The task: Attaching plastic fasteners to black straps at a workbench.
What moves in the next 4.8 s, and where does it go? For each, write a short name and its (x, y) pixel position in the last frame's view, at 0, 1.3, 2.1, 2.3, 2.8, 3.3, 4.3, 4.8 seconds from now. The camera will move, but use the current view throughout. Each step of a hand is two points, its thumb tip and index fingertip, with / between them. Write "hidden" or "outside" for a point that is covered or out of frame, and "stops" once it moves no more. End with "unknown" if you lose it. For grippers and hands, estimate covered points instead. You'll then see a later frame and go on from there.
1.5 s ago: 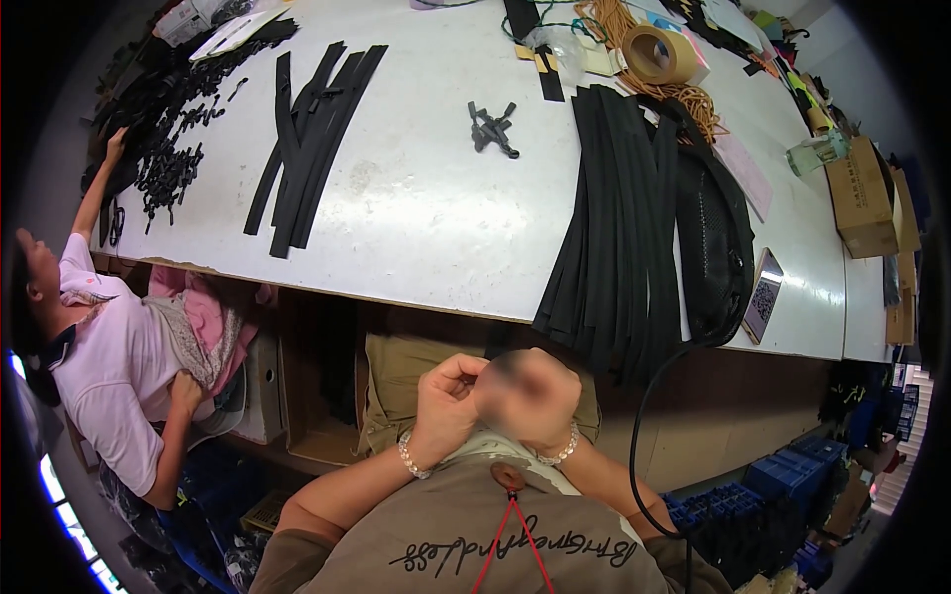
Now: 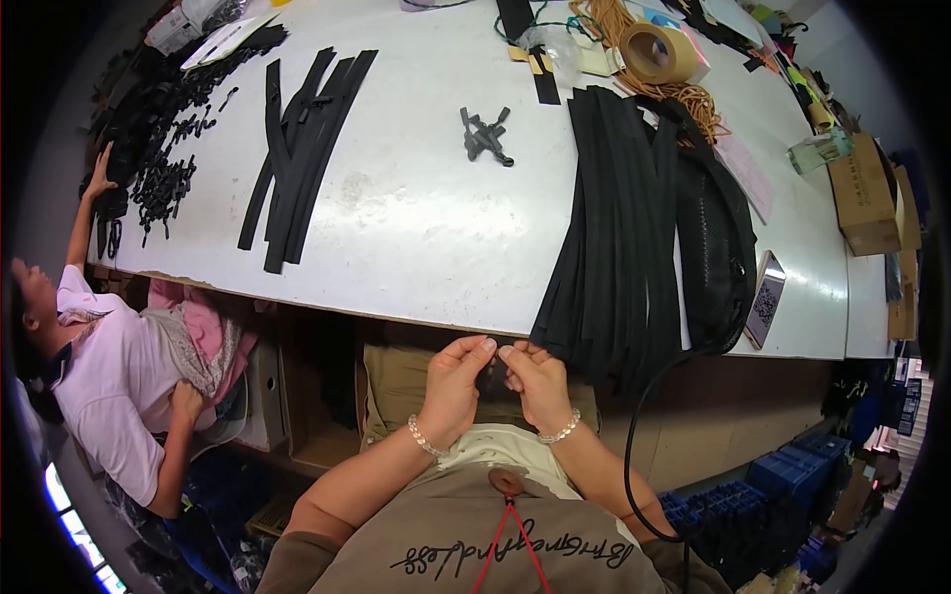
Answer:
black zipper strap: (495, 377) (499, 391) (499, 411) (493, 414) (480, 451) (489, 448) (504, 435) (510, 434)
left hand: (489, 347)/(491, 344) (489, 388)/(490, 377) (491, 410)/(492, 398) (484, 409)/(488, 397) (482, 444)/(489, 428) (482, 407)/(483, 411) (502, 384)/(504, 394) (494, 384)/(488, 401)
right hand: (506, 350)/(512, 353) (506, 391)/(513, 391) (509, 406)/(493, 368) (507, 411)/(485, 377) (495, 427)/(478, 418) (491, 420)/(476, 413) (512, 412)/(506, 410) (503, 408)/(496, 411)

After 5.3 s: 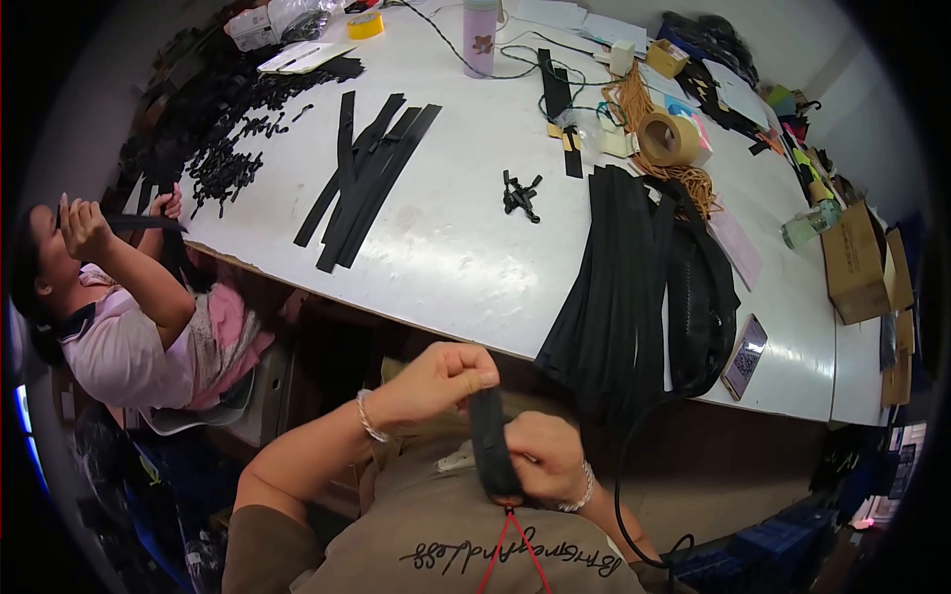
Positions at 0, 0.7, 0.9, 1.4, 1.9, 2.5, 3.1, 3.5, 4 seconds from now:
black zipper strap: (490, 441) (507, 419) (509, 419) (514, 402) (514, 421) (514, 431) (515, 432) (515, 441) (511, 448)
left hand: (497, 380)/(491, 396) (507, 389)/(513, 384) (509, 397)/(516, 379) (519, 415)/(527, 379) (517, 433)/(527, 375) (526, 416)/(537, 381) (527, 423)/(536, 372) (520, 414)/(526, 383) (517, 412)/(523, 390)
right hand: (506, 445)/(500, 441) (510, 421)/(503, 418) (511, 421)/(504, 417) (530, 390)/(531, 379) (535, 385)/(534, 379) (530, 394)/(529, 389) (532, 394)/(528, 390) (528, 404)/(529, 400) (528, 401)/(523, 393)

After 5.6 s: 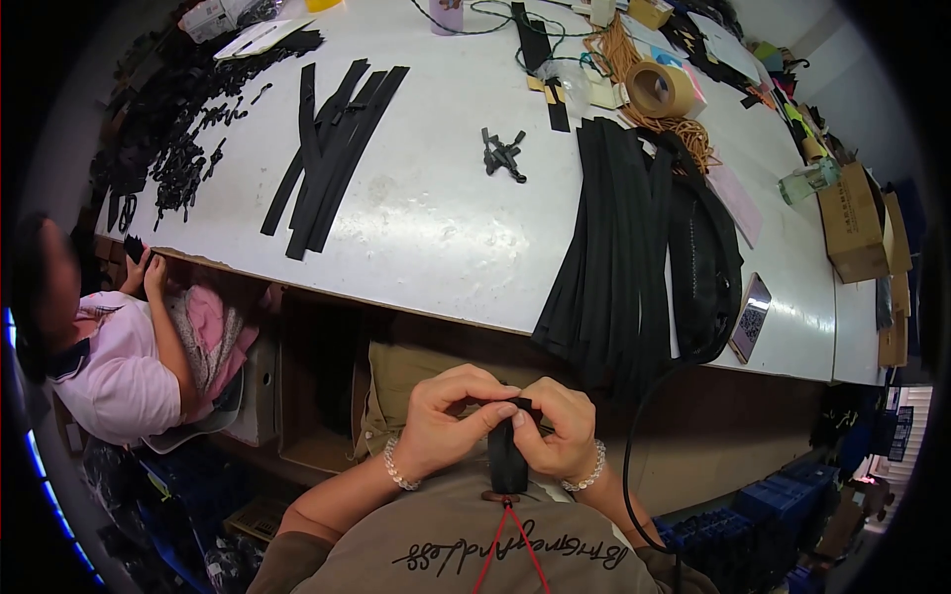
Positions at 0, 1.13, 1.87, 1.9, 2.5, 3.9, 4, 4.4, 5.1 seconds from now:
black zipper strap: (505, 451) (500, 455) (501, 455) (501, 454) (498, 450) (499, 430) (501, 430) (496, 426) (493, 426)
small black zipper slider: hidden (528, 415) (520, 424) (520, 423) (515, 420) hidden hidden hidden (521, 382)
left hand: (509, 411)/(515, 393) (513, 418)/(517, 402) (508, 429)/(504, 419) (508, 429)/(504, 420) (504, 424)/(502, 417) (497, 391)/(497, 385) (498, 388)/(498, 381) (498, 383)/(499, 370) (502, 387)/(504, 374)
right hand: (517, 415)/(520, 407) (521, 419)/(531, 419) (520, 427)/(525, 424) (520, 428)/(525, 425) (519, 426)/(524, 421) (509, 397)/(515, 383) (509, 392)/(518, 379) (511, 389)/(519, 378) (518, 388)/(521, 380)

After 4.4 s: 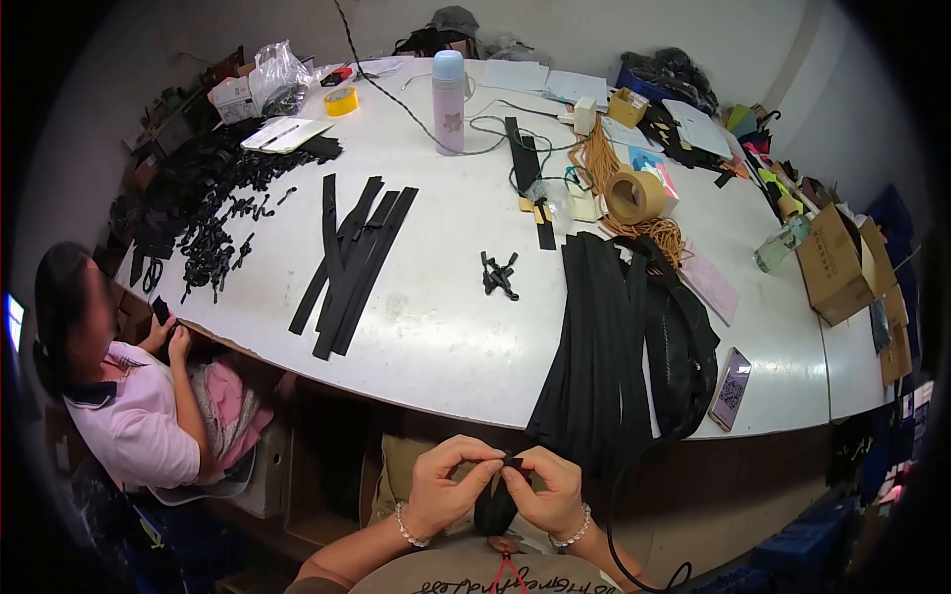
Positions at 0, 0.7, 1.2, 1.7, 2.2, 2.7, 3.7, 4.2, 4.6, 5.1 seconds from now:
black zipper strap: (495, 502) (492, 501) (491, 510) (504, 475) (493, 495) (493, 506) (491, 494) stops
small black zipper slider: hidden (515, 466) (514, 475) (516, 478) (507, 463) (510, 475) stops
left hand: (496, 467)/(497, 457) (500, 471)/(501, 460) (505, 477)/(502, 471) (510, 481)/(503, 476) (500, 466)/(493, 460) (506, 478)/(497, 474) (495, 476)/(494, 470) (486, 479)/(489, 474) (488, 484)/(495, 474) (485, 475)/(494, 468)
right hand: (507, 472)/(514, 463) (512, 471)/(514, 464) (512, 478)/(518, 478) (512, 481)/(520, 482) (509, 471)/(511, 464) (514, 478)/(516, 477) (507, 477)/(510, 475) stops

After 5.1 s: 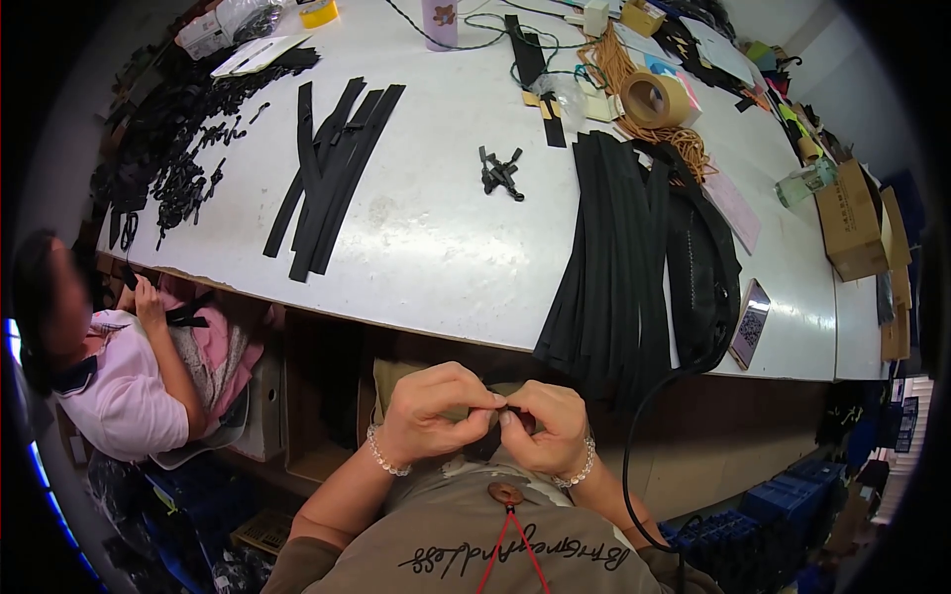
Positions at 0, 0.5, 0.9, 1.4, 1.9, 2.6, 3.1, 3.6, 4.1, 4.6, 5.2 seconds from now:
left hand: (487, 410)/(499, 402) (488, 410)/(500, 398) (486, 412)/(490, 400) (499, 416)/(495, 408) (506, 422)/(501, 413) (496, 401)/(496, 393) (492, 399)/(489, 396) (492, 385)/(494, 375) (496, 391)/(505, 375) stops
right hand: (509, 415)/(515, 415) (509, 412)/(520, 414) (511, 409)/(515, 403) (514, 414)/(516, 410) (520, 418)/(526, 420) (511, 408)/(517, 391) (504, 411)/(509, 398) (502, 406)/(508, 400) (502, 403)/(509, 402) (504, 393)/(522, 403) (508, 391)/(512, 391)

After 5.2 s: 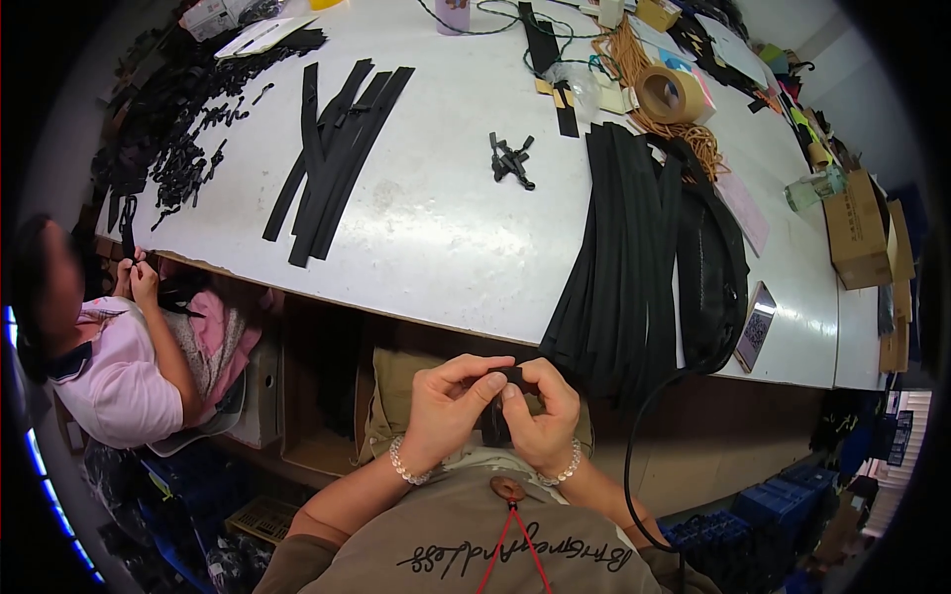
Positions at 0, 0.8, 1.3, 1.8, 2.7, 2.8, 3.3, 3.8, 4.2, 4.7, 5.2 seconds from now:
left hand: (501, 381)/(511, 364) (499, 394)/(506, 378) (502, 401)/(507, 385) (502, 412)/(508, 393) (508, 408)/(514, 388) (507, 409)/(513, 391) (507, 409)/(511, 395) (496, 403)/(499, 392) (502, 408)/(503, 395) (496, 410)/(493, 405) (503, 413)/(496, 408)
right hand: (513, 386)/(517, 386) (507, 402)/(515, 408) (516, 403)/(518, 397) (519, 408)/(524, 402) (517, 408)/(521, 407) (517, 410)/(521, 409) (516, 412)/(522, 412) (509, 404)/(513, 409) (513, 406)/(517, 406) (511, 411)/(513, 408) (516, 419)/(520, 415)

